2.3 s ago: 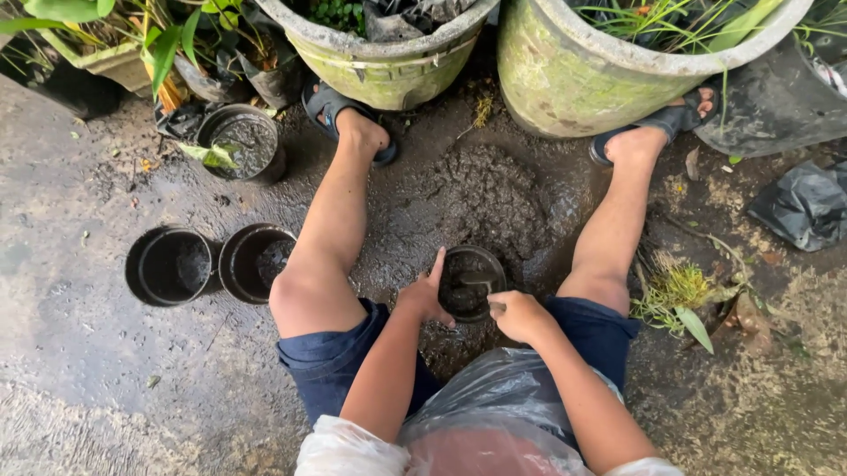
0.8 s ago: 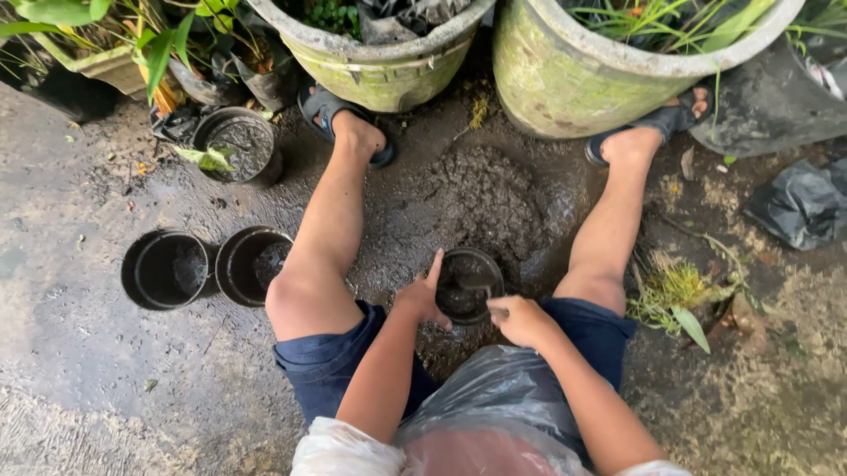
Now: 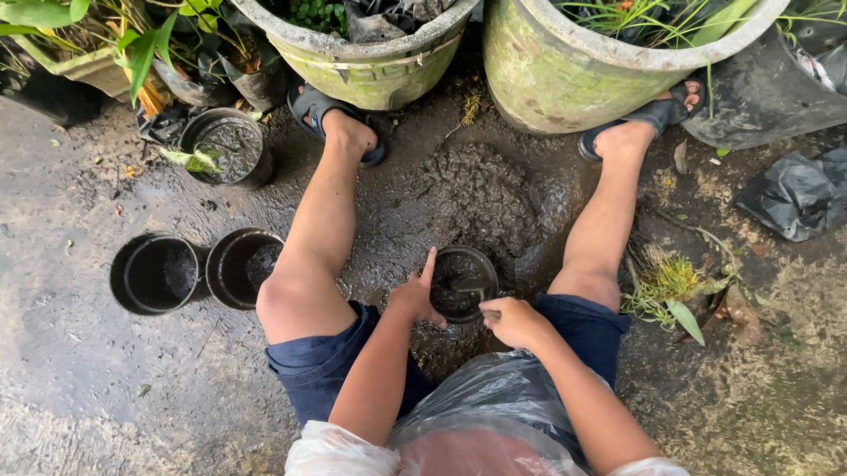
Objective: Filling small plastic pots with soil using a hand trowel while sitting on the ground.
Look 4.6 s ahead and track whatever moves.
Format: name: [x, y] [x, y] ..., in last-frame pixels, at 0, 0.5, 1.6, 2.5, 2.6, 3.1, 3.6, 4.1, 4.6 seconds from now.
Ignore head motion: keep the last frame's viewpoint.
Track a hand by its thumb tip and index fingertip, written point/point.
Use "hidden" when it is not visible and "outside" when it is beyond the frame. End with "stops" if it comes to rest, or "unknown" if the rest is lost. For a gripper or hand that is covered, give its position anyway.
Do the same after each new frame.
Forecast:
left hand: [441, 324]/[431, 250] [441, 323]/[430, 251] [441, 322]/[428, 250] [441, 320]/[429, 249] [442, 320]/[430, 248] [443, 322]/[432, 249] [444, 326]/[421, 252] [454, 324]/[409, 273] [442, 327]/[412, 259]

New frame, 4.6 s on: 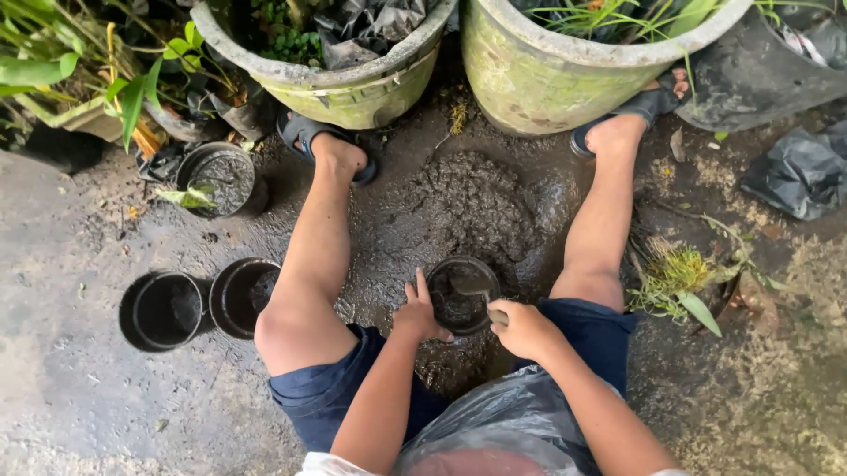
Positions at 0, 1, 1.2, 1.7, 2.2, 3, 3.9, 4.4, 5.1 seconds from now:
small metal hand trowel: [483, 296] [468, 304] [465, 290] [469, 298] [474, 301] [474, 314] [467, 292] [481, 305] [468, 305]
left hand: [451, 336]/[417, 270] [418, 298]/[408, 282] [414, 305]/[410, 290] [416, 289]/[417, 278] [418, 298]/[413, 288] [424, 278]/[426, 280] [414, 284]/[422, 285] [421, 300]/[418, 295] [414, 286]/[416, 277]
right hand: [495, 323]/[491, 309] [488, 331]/[483, 317] [482, 321]/[474, 304] [482, 330]/[478, 312] [489, 330]/[485, 313] [492, 342]/[488, 324] [477, 321]/[473, 305] [499, 330]/[491, 314] [480, 334]/[475, 317]

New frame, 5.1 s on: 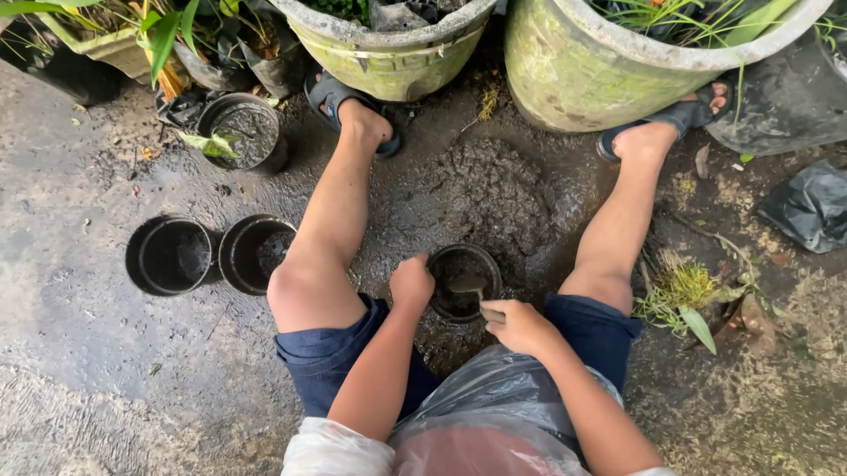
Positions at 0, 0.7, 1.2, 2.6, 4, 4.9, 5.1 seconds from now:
small metal hand trowel: [478, 292] [470, 287] [482, 301] [469, 273] [476, 284] [478, 285] [481, 295]
right hand: [488, 322]/[483, 305] [486, 317]/[477, 298] [500, 327]/[493, 311] [480, 303]/[474, 287] [488, 319]/[484, 298] [492, 318]/[487, 299] [502, 329]/[493, 309]

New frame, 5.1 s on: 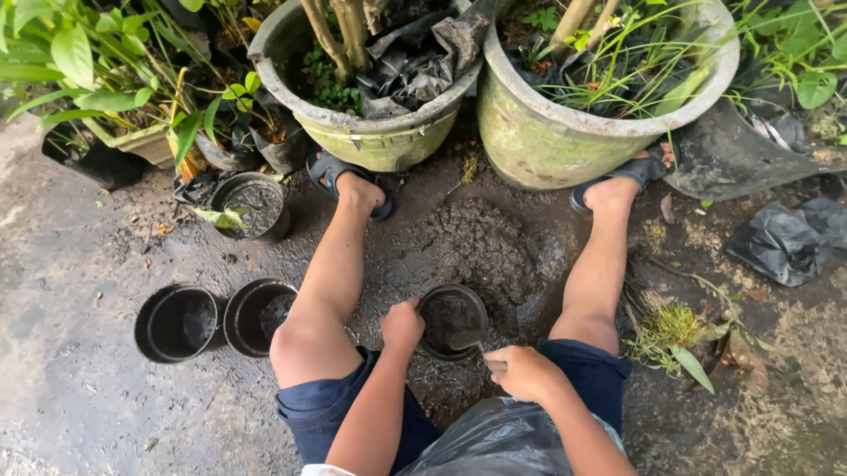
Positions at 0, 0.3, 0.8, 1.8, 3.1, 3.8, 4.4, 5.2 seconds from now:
left hand: [411, 317]/[418, 306] [412, 324]/[413, 307] [411, 327]/[415, 308] [412, 325]/[417, 310] [417, 330]/[410, 304] [414, 323]/[416, 307] [416, 329]/[420, 307] [454, 374]/[419, 301]
right hand: [500, 378]/[491, 358] [497, 373]/[490, 353] [489, 373]/[483, 356] [494, 385]/[485, 366] [489, 375]/[483, 356] [487, 381]/[478, 362] [488, 382]/[484, 367] [486, 363]/[481, 344]

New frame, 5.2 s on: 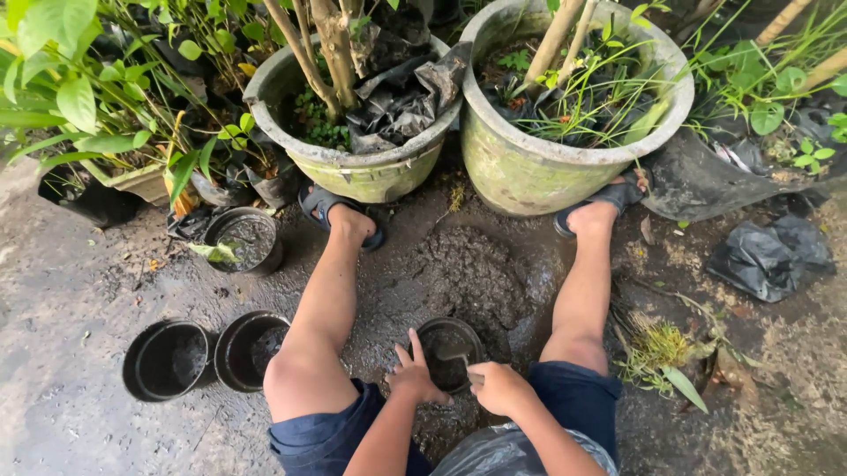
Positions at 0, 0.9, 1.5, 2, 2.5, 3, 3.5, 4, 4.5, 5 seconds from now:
left hand: [447, 404]/[410, 331] [439, 396]/[418, 322] [443, 398]/[401, 339] [448, 396]/[409, 326] [445, 398]/[409, 324] [438, 397]/[417, 321] [432, 395]/[420, 317] [452, 395]/[408, 331] [446, 394]/[407, 327] [437, 394]/[415, 322]

